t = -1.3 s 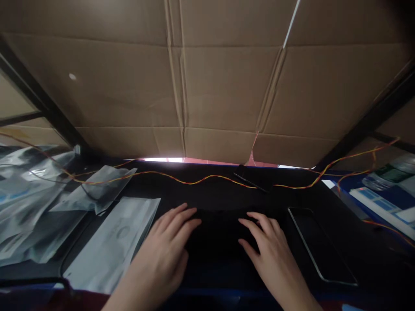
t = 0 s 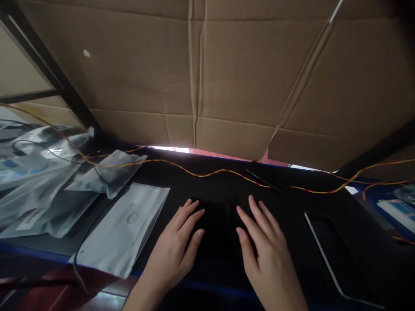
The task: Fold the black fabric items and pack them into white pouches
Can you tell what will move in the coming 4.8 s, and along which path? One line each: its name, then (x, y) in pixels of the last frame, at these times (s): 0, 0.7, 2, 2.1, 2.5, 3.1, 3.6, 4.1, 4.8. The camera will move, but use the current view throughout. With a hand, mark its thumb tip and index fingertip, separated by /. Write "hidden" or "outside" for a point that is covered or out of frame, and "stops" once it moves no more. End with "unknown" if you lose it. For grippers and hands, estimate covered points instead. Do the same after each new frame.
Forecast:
black fabric item: (219, 238) (232, 240) (252, 237) (252, 237) (252, 237) (240, 239) (259, 255) (220, 241) (216, 235)
translucent white pouch: (123, 227) (123, 227) (123, 227) (132, 218) (184, 235) (184, 231) (188, 234) (184, 233) (184, 228)
left hand: (198, 230)/(206, 212) (194, 229)/(203, 210) (164, 231)/(166, 205) (149, 229)/(153, 209) (188, 242)/(197, 218) (188, 235)/(203, 224) (201, 234)/(212, 215) (198, 233)/(208, 209) (199, 269)/(212, 220)
right hand: (237, 231)/(232, 211) (261, 224)/(267, 229) (299, 265)/(287, 251) (301, 265)/(289, 255) (217, 253)/(199, 238) (213, 288)/(224, 231) (259, 265)/(255, 237) (200, 276)/(196, 240) (181, 279)/(177, 261)

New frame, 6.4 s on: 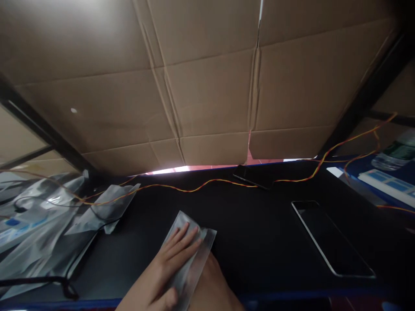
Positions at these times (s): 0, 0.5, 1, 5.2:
translucent white pouch: (187, 259) (185, 258) (190, 251) (134, 224)
left hand: (185, 303)/(200, 245) (184, 278)/(192, 237) (181, 269)/(194, 234) (218, 229)/(226, 207)
right hand: (175, 278)/(170, 247) (176, 294)/(167, 273) (175, 283)/(170, 277) (235, 243)/(225, 215)

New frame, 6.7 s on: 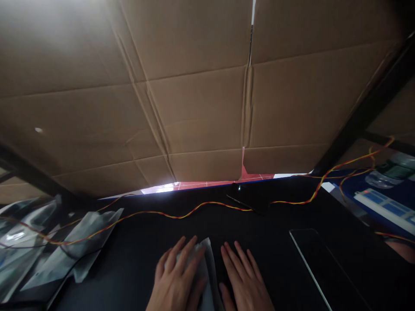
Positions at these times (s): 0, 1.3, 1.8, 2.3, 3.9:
translucent white pouch: (198, 276) (196, 282) (196, 280) (193, 280) (110, 275)
left hand: (195, 272)/(205, 251) (203, 271)/(215, 250) (203, 267)/(212, 247) (195, 298)/(201, 266) (207, 301)/(208, 267)
right hand: (231, 275)/(219, 247) (222, 277)/(222, 289) unknown

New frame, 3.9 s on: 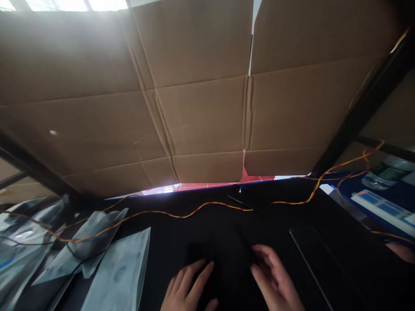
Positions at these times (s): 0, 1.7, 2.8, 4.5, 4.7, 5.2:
black fabric item: (224, 263) (219, 271) (222, 265) (217, 289) (226, 288) (232, 279)
left hand: (210, 297)/(211, 264) (195, 289)/(207, 277) (202, 269)/(200, 238) (174, 291)/(191, 267) (197, 280)/(211, 257) (179, 309)/(191, 266)
right hand: (258, 261)/(253, 250) (240, 284)/(230, 260) (246, 255)/(237, 232) (251, 291)/(244, 280) (247, 292)/(238, 274) unknown

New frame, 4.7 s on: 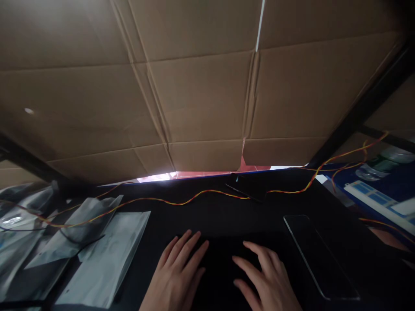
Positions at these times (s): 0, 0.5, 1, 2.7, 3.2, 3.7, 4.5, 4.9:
black fabric item: (220, 270) (227, 262) (212, 267) (229, 241) (228, 241) (228, 245) (230, 251) (230, 248)
translucent white pouch: (108, 257) (108, 257) (108, 257) (108, 257) (108, 257) (108, 257) (181, 259) (182, 263)
left hand: (193, 263)/(206, 242) (175, 289)/(187, 251) (178, 284)/(188, 248) (225, 242)/(234, 222) (217, 244)/(236, 219) (228, 272)/(225, 230) (194, 267)/(196, 283) (170, 266)/(175, 271)

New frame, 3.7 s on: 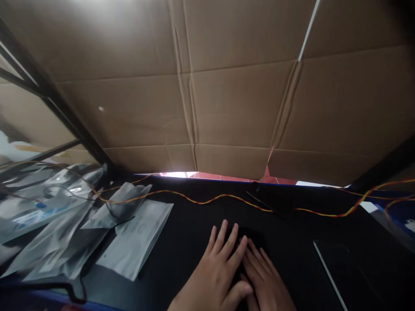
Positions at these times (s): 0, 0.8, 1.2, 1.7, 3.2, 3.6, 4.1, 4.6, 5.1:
black fabric item: (246, 255) (249, 261) (249, 258) (240, 264) (231, 265) (225, 264) hidden hidden hidden
translucent white pouch: (138, 237) (198, 255) (198, 259) (192, 257) (200, 261) (199, 258) (207, 255) (206, 262) (206, 276)
left hand: (245, 283)/(246, 238) (211, 267)/(211, 284) (189, 259)/(193, 265) (199, 262)/(203, 270) (215, 279)/(221, 247) (211, 279)/(218, 245) (212, 292)/(219, 253) (211, 284)/(220, 247) (209, 276)/(219, 250)
right hand: (243, 276)/(237, 249) (246, 288)/(231, 269) (229, 286)/(220, 266) (249, 252)/(254, 248) (227, 300)/(209, 290) (218, 287)/(200, 268) (202, 275)/(199, 267) (198, 281)/(192, 258) outside/(198, 288)

